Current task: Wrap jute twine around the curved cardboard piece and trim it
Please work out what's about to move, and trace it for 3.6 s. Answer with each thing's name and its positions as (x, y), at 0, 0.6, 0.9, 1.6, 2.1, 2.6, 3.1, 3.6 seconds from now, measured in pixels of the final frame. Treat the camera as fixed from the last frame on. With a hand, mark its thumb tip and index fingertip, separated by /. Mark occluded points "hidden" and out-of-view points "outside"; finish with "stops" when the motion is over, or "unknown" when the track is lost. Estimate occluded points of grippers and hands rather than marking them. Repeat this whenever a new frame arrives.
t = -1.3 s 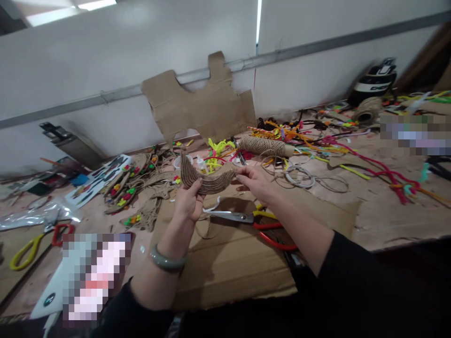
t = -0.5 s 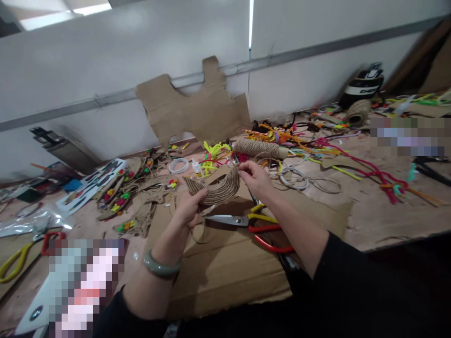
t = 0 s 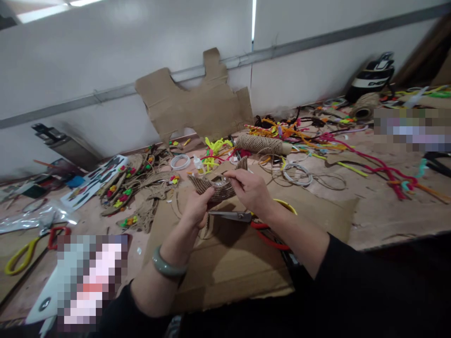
jute twine strand: (225, 176) (221, 185) (222, 186) (221, 186) (222, 187) (225, 183) (222, 188) (222, 189)
left hand: (219, 186)/(215, 184) (220, 185)/(216, 183) (220, 186)/(217, 185) (220, 187)/(219, 187) (221, 188)/(221, 188) stops
right hand: (231, 179)/(221, 178) (224, 187)/(220, 188) (224, 187)/(221, 189) (225, 188)/(220, 189) (223, 189)/(221, 192) (228, 185)/(223, 187) (224, 189)/(221, 191) (224, 191)/(222, 192)

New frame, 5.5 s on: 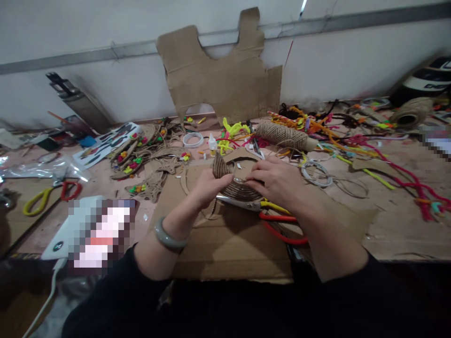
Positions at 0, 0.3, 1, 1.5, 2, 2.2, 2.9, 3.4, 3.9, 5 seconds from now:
twine-wrapped cardboard crescent: (235, 190) (235, 190) (231, 186) (235, 189) (236, 189) (232, 188) (231, 183) (228, 179) (226, 176) (226, 175)
jute twine strand: (246, 180) (246, 183) (239, 180) (241, 177) (243, 173) (242, 173) (237, 178) (235, 177) (238, 174) (241, 173)
left hand: (234, 177)/(231, 175) (237, 179)/(232, 182) (238, 174)/(234, 172) (244, 185)/(240, 180) (245, 181)/(243, 178) (242, 180)/(239, 177) (240, 174)/(233, 173) (240, 176)/(233, 171) (241, 176)/(236, 174) (240, 173)/(235, 172)
right hand: (245, 181)/(248, 182) (247, 183)/(249, 187) (240, 182)/(242, 189) (240, 178)/(242, 183) (241, 172)/(246, 181) (240, 171)/(244, 183) (237, 181)/(242, 187) (236, 180)/(239, 188) (239, 175)/(241, 186) (244, 176)/(242, 180)

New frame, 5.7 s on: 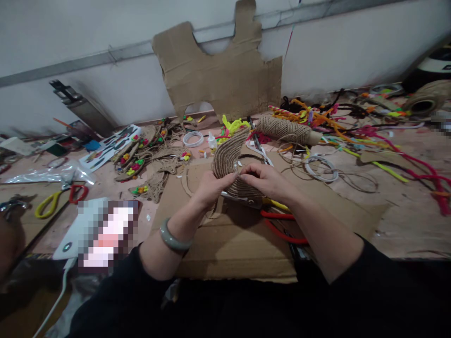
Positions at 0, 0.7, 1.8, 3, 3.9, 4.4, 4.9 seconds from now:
twine-wrapped cardboard crescent: (228, 176) (232, 176) (228, 176) (234, 184) (232, 186) (231, 186) (224, 179)
jute twine strand: (240, 173) (242, 175) (240, 173) (245, 170) (247, 166) (251, 163) (235, 174)
left hand: (241, 174)/(237, 172) (241, 175)/(238, 176) (237, 172)/(235, 172) (247, 183)/(245, 179) (244, 181)/(241, 176) (243, 179)/(240, 175) (234, 171)/(230, 170)
right hand: (241, 176)/(240, 180) (238, 178)/(241, 182) (238, 176)/(241, 184) (240, 169)/(245, 176) (241, 163)/(247, 171) (244, 159)/(248, 168) (236, 180)/(248, 190)

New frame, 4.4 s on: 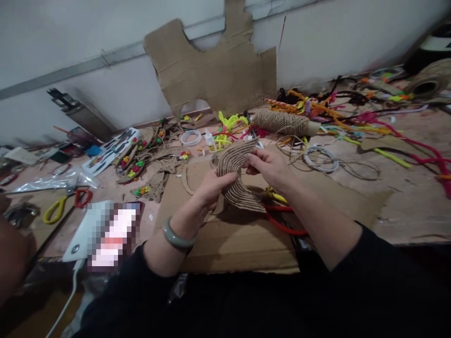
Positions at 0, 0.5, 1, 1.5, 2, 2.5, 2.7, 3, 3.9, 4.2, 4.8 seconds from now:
twine-wrapped cardboard crescent: (230, 181) (222, 175) (221, 169) (220, 169) (220, 167) (217, 164) (212, 159) (212, 158) (214, 162) (218, 164) (224, 166)
large scissors with red and yellow handles: (268, 202) (268, 202) (268, 202) (268, 202) (268, 202) (268, 202) (268, 202) (262, 201) (344, 240) (324, 238) (324, 232)
jute twine strand: (247, 157) (233, 170) (235, 168) (235, 170) (236, 169) (238, 163) (254, 158) hidden hidden hidden hidden
left hand: (241, 174)/(238, 170) (231, 167)/(227, 166) (238, 169)/(233, 168) (234, 167)/(228, 166) (236, 170)/(231, 170) (234, 167)/(231, 167) (230, 164)/(228, 163) (228, 164)/(226, 164) (232, 167)/(229, 167) (237, 172)/(236, 174) (242, 177)/(239, 175)
right hand: (240, 153)/(245, 163) (234, 175)/(247, 184) (236, 170)/(240, 179) (236, 173)/(237, 180) (236, 172)/(236, 177) (239, 164)/(239, 173) (254, 162)/(252, 166) (279, 206)/(274, 204) (328, 255)/(321, 225) (316, 259)/(307, 222) (314, 249)/(305, 217)

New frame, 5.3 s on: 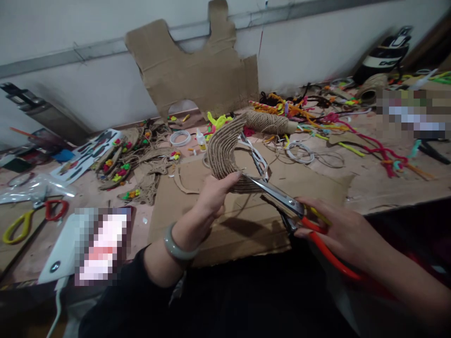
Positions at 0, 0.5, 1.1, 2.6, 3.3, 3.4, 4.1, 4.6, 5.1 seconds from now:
large scissors with red and yellow handles: (300, 210) (304, 210) (303, 211) (300, 208) (299, 208) (298, 208) (262, 200) stops
left hand: (241, 172)/(239, 173) (242, 173)/(242, 173) (243, 174)/(241, 173) (243, 170)/(238, 169) (240, 170)/(236, 167) (240, 169)/(235, 166) (236, 164)/(233, 166) (239, 169)/(238, 170) (240, 169)/(239, 172)
right hand: (294, 226)/(290, 203) (296, 223)/(294, 200) (296, 224)/(288, 202) (292, 222)/(290, 201) (289, 221)/(284, 201) (290, 219)/(284, 199) (267, 183)/(263, 185) (238, 173)/(242, 175) (240, 171)/(245, 182)

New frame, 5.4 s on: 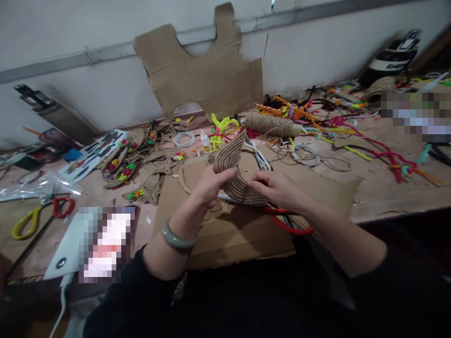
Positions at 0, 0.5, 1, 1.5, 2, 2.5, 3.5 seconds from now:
twine-wrapped cardboard crescent: (230, 180) (231, 179) (237, 186) (206, 164) (214, 167) (222, 171) (230, 176)
jute twine strand: hidden hidden hidden hidden (260, 176) (277, 161) (252, 168)
left hand: (240, 169)/(235, 168) (239, 171)/(236, 169) (248, 175)/(245, 172) (206, 147)/(201, 147) (216, 152)/(210, 151) (224, 158)/(218, 156) (232, 164)/(227, 161)
right hand: (249, 183)/(256, 192) (249, 174)/(253, 183) (243, 164)/(246, 174) (247, 187)/(241, 190) (259, 185)/(253, 188) (281, 161)/(273, 160) (251, 168)/(254, 177)

